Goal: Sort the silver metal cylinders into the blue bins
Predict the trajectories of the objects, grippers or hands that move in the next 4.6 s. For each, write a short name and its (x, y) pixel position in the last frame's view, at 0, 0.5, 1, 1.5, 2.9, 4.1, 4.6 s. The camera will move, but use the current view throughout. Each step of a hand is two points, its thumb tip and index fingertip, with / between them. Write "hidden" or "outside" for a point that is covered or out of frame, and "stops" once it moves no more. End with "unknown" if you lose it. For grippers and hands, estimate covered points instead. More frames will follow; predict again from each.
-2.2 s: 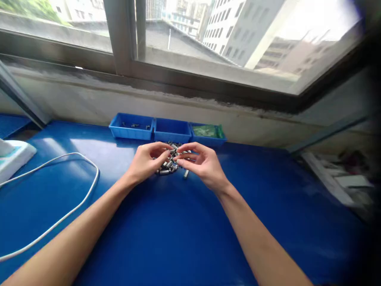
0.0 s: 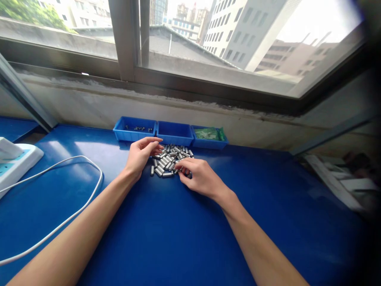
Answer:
short silver metal cylinder: hidden hidden hidden hidden (190, 150) (145, 130) hidden
left hand: (160, 142)/(162, 140) (162, 143)/(164, 141) (162, 143)/(164, 142) (162, 143)/(164, 142) (171, 148)/(173, 147) (150, 128)/(149, 124) (167, 143)/(169, 141)
right hand: (182, 172)/(174, 171) (182, 173)/(175, 172) (183, 172)/(175, 170) (185, 172)/(176, 168) (190, 150)/(189, 149) (178, 166)/(177, 166) (183, 173)/(178, 174)

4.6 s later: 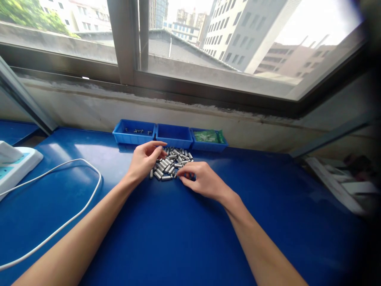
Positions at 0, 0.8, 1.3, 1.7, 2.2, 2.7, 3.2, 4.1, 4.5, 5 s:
short silver metal cylinder: (177, 182) (177, 174) (187, 160) (184, 161) (164, 148) hidden hidden hidden hidden hidden
left hand: (166, 146)/(168, 144) (167, 153)/(172, 151) (175, 162)/(181, 155) (178, 165)/(183, 158) (167, 148)/(164, 147) (151, 137)/(149, 133) (164, 152)/(166, 148) (170, 162)/(176, 158) (171, 159)/(174, 152) (177, 160)/(174, 156)
right hand: (182, 176)/(176, 177) (183, 175)/(177, 175) (186, 157)/(190, 155) (183, 160)/(190, 160) (179, 160)/(182, 158) (178, 175)/(176, 173) (181, 173)/(176, 172) (183, 177)/(177, 176) (184, 156)/(185, 155) (176, 159)/(179, 158)

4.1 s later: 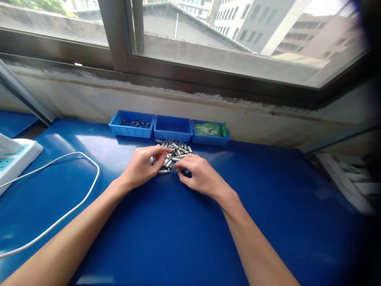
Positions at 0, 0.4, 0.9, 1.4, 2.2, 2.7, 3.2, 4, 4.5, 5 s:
short silver metal cylinder: hidden (178, 151) (171, 153) (136, 129) hidden hidden hidden hidden hidden hidden
short silver metal cylinder: hidden hidden hidden hidden hidden (178, 152) (171, 156) (135, 127) hidden hidden
left hand: (167, 157)/(173, 153) (167, 154)/(171, 147) (173, 156)/(171, 151) (135, 128)/(131, 127) (151, 135)/(151, 133) (170, 152)/(171, 146) (175, 161)/(173, 157) (138, 124)/(134, 122) (156, 138)/(157, 141) (160, 142)/(161, 146)
right hand: (180, 172)/(174, 171) (180, 152)/(183, 150) (172, 155)/(176, 153) (172, 166)/(168, 165) (174, 173)/(167, 171) (180, 153)/(186, 147) (173, 156)/(185, 155) (172, 169)/(170, 169) (175, 168)/(168, 168) (173, 165)/(171, 162)

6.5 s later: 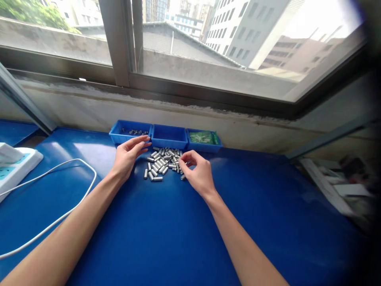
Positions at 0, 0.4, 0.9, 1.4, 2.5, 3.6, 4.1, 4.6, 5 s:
short silver metal cylinder: hidden hidden hidden hidden hidden (175, 156) (171, 157) (146, 142) hidden
left hand: (147, 142)/(148, 136) (150, 145)/(153, 143) (159, 150)/(161, 149) (172, 166)/(172, 162) (149, 142)/(151, 139) (157, 148)/(160, 146) (169, 159)/(172, 156) (151, 141)/(148, 138) (149, 143)/(149, 140)
right hand: (180, 160)/(180, 161) (178, 171)/(175, 171) (174, 163)/(178, 164) (172, 163)/(177, 163) (168, 171)/(164, 170) (175, 155)/(177, 155) (172, 158)/(174, 156) (177, 181)/(170, 183) (174, 178)/(168, 179)

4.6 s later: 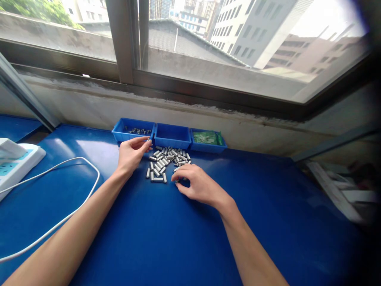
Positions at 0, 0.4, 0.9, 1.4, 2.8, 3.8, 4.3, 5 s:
short silver metal cylinder: hidden hidden hidden hidden (174, 158) (140, 132) hidden hidden
left hand: (154, 140)/(151, 137) (151, 142)/(152, 139) (147, 150)/(150, 148) (149, 154)/(157, 149) (155, 148)/(162, 142) (142, 132)/(141, 128) (162, 159)/(167, 155) (169, 179)/(176, 165)
right hand: (180, 182)/(172, 183) (177, 178)/(171, 179) (175, 174)/(169, 174) (171, 167)/(165, 164) (176, 160)/(174, 158) (181, 158)/(181, 153) (187, 170)/(183, 166) (181, 167)/(181, 163)

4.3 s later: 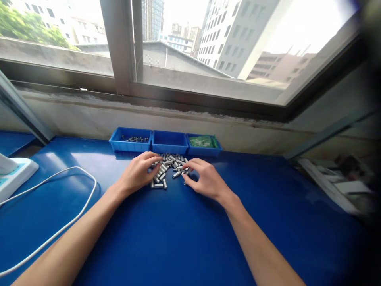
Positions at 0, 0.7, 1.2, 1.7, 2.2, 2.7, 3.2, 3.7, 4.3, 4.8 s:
short silver metal cylinder: hidden hidden hidden hidden hidden hidden hidden (176, 172) (176, 161) (171, 165)
left hand: (160, 165)/(165, 161) (169, 185)/(175, 171) (172, 182)/(176, 171) (171, 181)/(175, 178) (173, 182)/(177, 179) (169, 173)/(173, 172) (166, 169)/(170, 167) (166, 169)/(170, 168) (172, 171)/(174, 162) (172, 169)/(171, 167)
right hand: (186, 175)/(182, 171) (180, 172)/(180, 168) (180, 173)/(181, 170) (186, 176)/(182, 172) (190, 169)/(186, 169) (178, 173)/(177, 173) (172, 170)/(169, 171) (179, 174)/(175, 174) (177, 161)/(180, 158) (171, 163)/(176, 162)

